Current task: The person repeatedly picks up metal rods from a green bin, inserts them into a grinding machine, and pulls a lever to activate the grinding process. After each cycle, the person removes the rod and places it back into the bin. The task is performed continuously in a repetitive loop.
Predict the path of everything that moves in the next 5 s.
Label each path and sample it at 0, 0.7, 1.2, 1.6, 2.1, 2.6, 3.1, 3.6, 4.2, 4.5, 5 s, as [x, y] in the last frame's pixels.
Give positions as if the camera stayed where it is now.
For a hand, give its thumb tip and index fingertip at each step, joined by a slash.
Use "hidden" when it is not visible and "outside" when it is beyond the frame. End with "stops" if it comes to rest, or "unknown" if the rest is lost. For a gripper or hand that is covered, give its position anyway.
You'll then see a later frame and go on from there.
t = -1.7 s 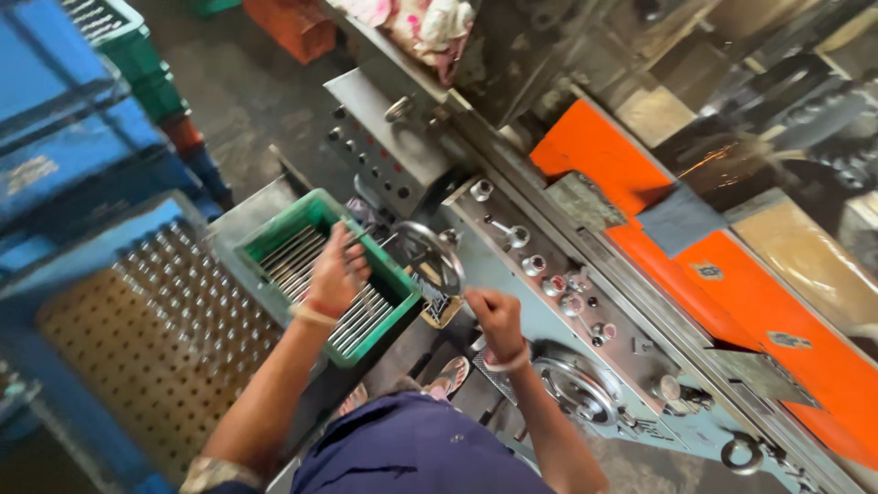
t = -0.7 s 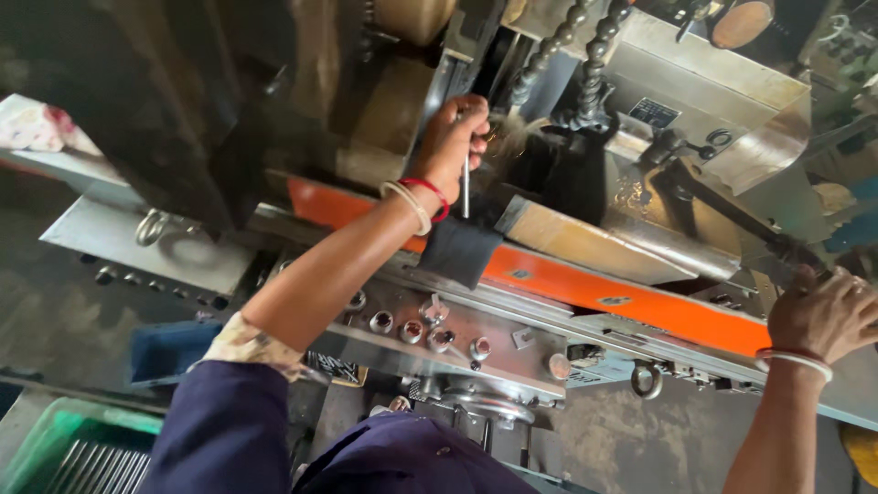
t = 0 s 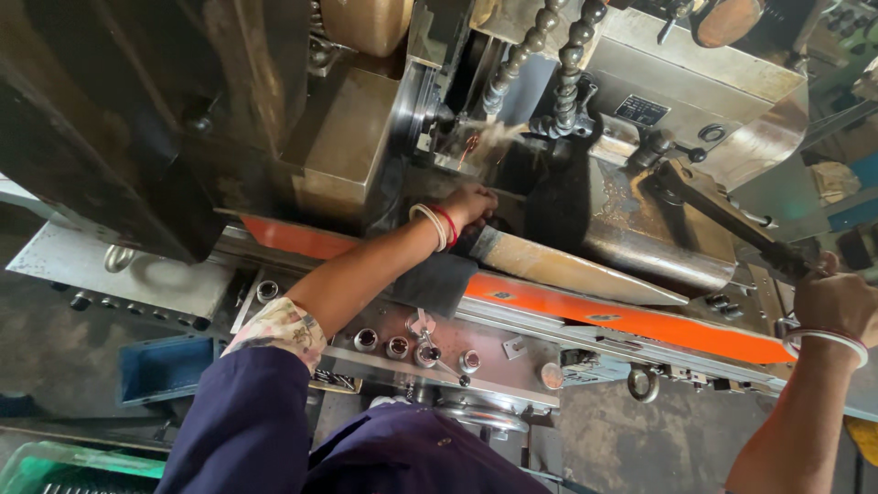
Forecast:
steel rod: hidden hidden [501, 187] [505, 178] [501, 180] [501, 177] [499, 176] [514, 169] [508, 133] [496, 134] [498, 128]
long dark machine lever: [727, 220] [726, 217] [732, 222] [732, 226] [733, 226] [741, 227] stops
small metal drive clamp: hidden hidden hidden hidden hidden [469, 124] [465, 122] [470, 148] [473, 139] [455, 141] [454, 143]
left hand: [499, 200]/[498, 199] [500, 203]/[498, 201] [510, 118]/[510, 128] [498, 103]/[500, 116] [492, 109]/[492, 132] [488, 108]/[495, 124] [475, 109]/[482, 121] [491, 127]/[496, 122] [492, 117]/[494, 117] [470, 119]/[469, 121] [467, 118]/[469, 116]
right hand: [832, 260]/[828, 295] [832, 258]/[822, 291] [832, 264]/[837, 308] [835, 271]/[836, 312] [838, 273]/[837, 312] [844, 276]/[839, 314] [843, 269]/[834, 301] [845, 262]/[835, 293] [851, 259]/[835, 293] [853, 261]/[846, 295] [856, 256]/[846, 294]

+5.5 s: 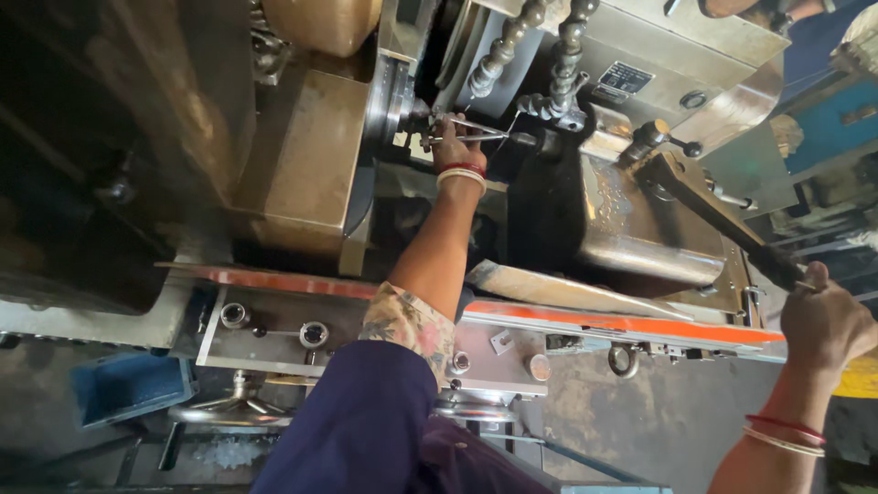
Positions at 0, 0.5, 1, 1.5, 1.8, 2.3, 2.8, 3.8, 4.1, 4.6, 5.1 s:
steel rod: [476, 137] [469, 151] [349, 255] [151, 424] outside outside outside hidden hidden hidden hidden
small metal drive clamp: [429, 140] [423, 139] [323, 194] [81, 449] outside hidden hidden hidden hidden hidden outside
left hand: [442, 113]/[440, 108] [447, 111]/[440, 104] [357, 215]/[315, 200] [5, 478]/[38, 490] outside outside outside outside outside outside outside
right hand: [817, 275]/[808, 304] [799, 295]/[843, 279] [291, 375]/[275, 345] [134, 453]/[151, 449] outside outside outside outside outside outside outside

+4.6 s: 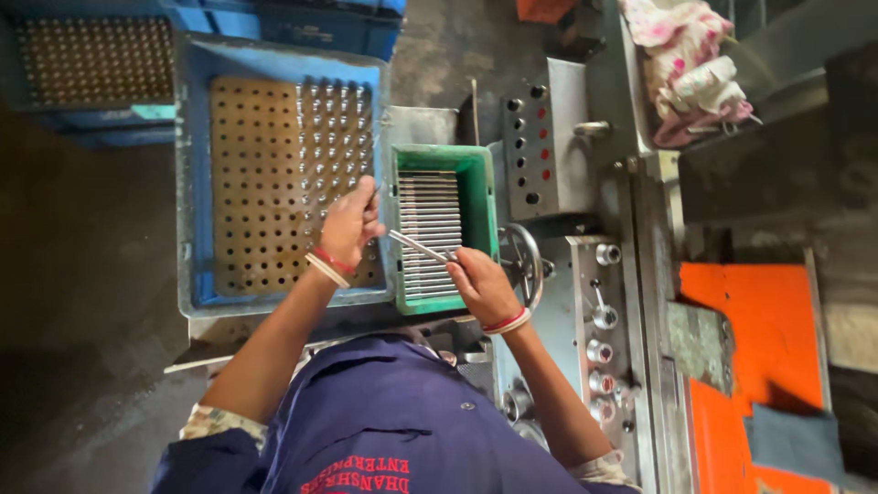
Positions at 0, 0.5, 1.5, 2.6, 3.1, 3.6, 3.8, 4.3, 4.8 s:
steel rod: [420, 247] [462, 267] [465, 280] [732, 295] [849, 445] hidden hidden hidden hidden
small metal drive clamp: hidden [466, 221] [454, 249] hidden hidden hidden hidden hidden hidden
left hand: [376, 188]/[378, 211] [461, 213]/[468, 223] [486, 251]/[472, 267] [810, 279]/[803, 282] outside [815, 461]/[807, 457] [812, 464]/[808, 461] [806, 458]/[802, 454] [805, 455]/[801, 450]
right hand: [446, 265]/[455, 265] [463, 292]/[478, 289] [466, 295]/[482, 310] outside outside outside outside outside outside

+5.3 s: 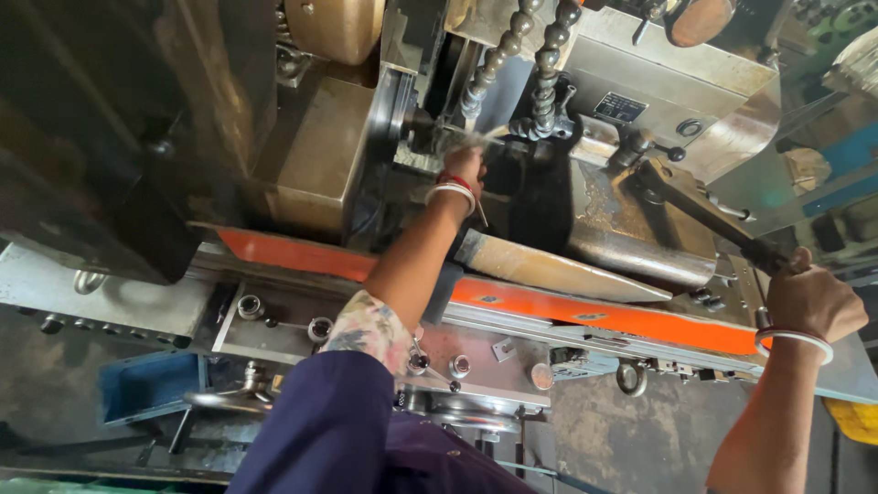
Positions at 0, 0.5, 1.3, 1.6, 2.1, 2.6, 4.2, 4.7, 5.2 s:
steel rod: [473, 134] [473, 134] [473, 134] [473, 134] [481, 130] [481, 179] [464, 150] [357, 258] [179, 454]
steel rod: [480, 209] [489, 190] [486, 187] [485, 185] [482, 181] [492, 175] [477, 134] stops
long dark machine lever: [707, 215] [712, 218] [713, 219] [715, 220] [716, 221] [728, 219] [704, 212] [704, 212] hidden
small metal drive clamp: hidden hidden hidden hidden [446, 128] [445, 164] [423, 148] [338, 244] [211, 386]
left hand: [481, 141]/[480, 146] [471, 113]/[476, 122] [468, 115]/[472, 132] [468, 116]/[474, 126] [451, 113]/[459, 122] [466, 137]/[472, 132] [472, 127]/[466, 129] [390, 190]/[397, 196] [198, 398]/[227, 385]
right hand: [808, 258]/[804, 295] [812, 259]/[807, 295] [812, 259]/[808, 295] [816, 265]/[810, 299] [813, 264]/[807, 299] [821, 255]/[811, 279] [629, 366]/[628, 361] [482, 352]/[489, 349] [431, 418]/[426, 407]

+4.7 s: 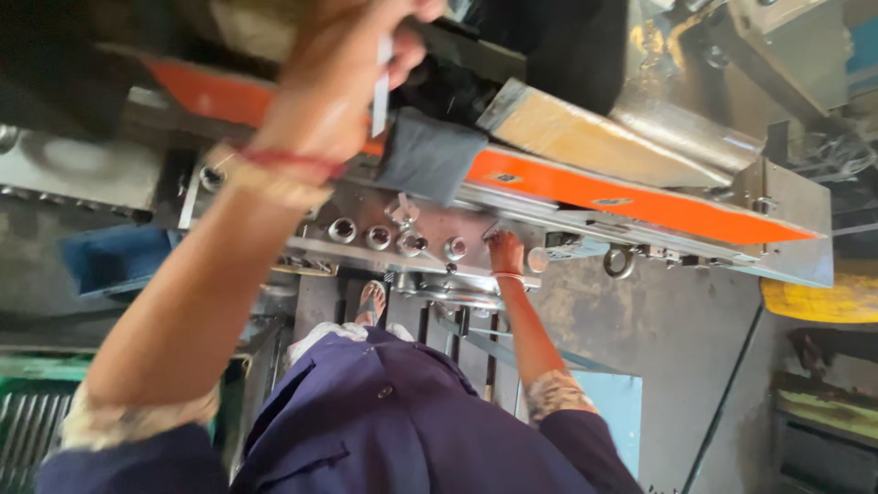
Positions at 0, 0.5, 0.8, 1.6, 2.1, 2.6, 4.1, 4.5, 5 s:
steel rod: [381, 85] [198, 307] [223, 346] [236, 379] [213, 353] hidden [41, 439] outside outside
small metal drive clamp: [323, 92] [188, 257] [219, 293] [228, 313] [215, 307] [103, 291] [9, 473] hidden hidden
flat metal gauge: hidden hidden [246, 339] [249, 366] [245, 371] [383, 281] hidden hidden hidden
left hand: outside/[415, 11] [174, 269]/[206, 256] [208, 310]/[237, 296] [224, 327]/[248, 327] [206, 324]/[232, 316] [113, 301]/[145, 294] outside/[38, 440] [26, 471]/[57, 491] outside
right hand: [480, 229]/[486, 227] [428, 292]/[423, 282] [285, 337]/[249, 334] [259, 378]/[243, 366] [253, 382]/[245, 368] [390, 298]/[376, 279] [65, 408]/[94, 422] outside/[68, 490] outside

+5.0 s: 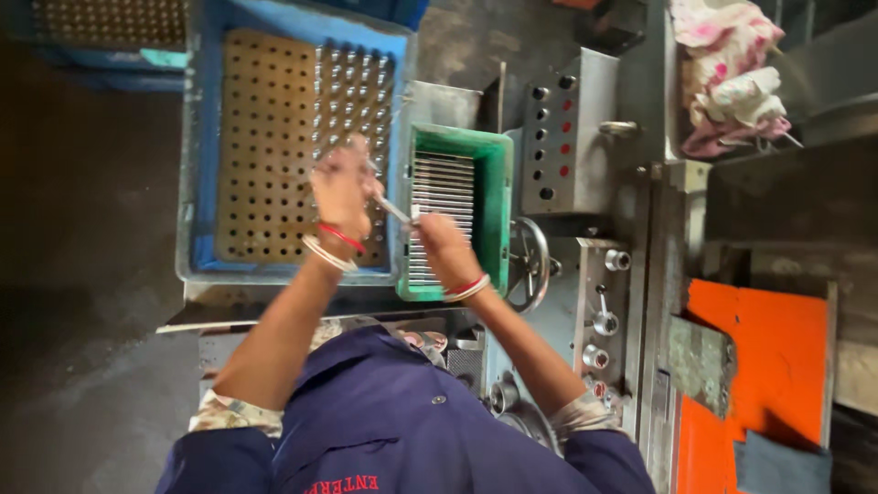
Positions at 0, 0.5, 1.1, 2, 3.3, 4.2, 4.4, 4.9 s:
steel rod: hidden hidden [412, 221] [523, 331] [441, 211] outside [873, 480] hidden
small metal drive clamp: hidden hidden hidden [512, 299] [441, 207] [856, 418] outside hidden
left hand: [366, 147]/[369, 167] [332, 239]/[333, 243] [383, 184]/[374, 211] [544, 313]/[528, 303] [446, 194]/[445, 206] outside outside [836, 487]/[825, 483]
right hand: [421, 230]/[417, 223] [445, 149]/[433, 140] [432, 256]/[432, 256] [518, 360]/[515, 357] [517, 432]/[517, 428] outside outside outside

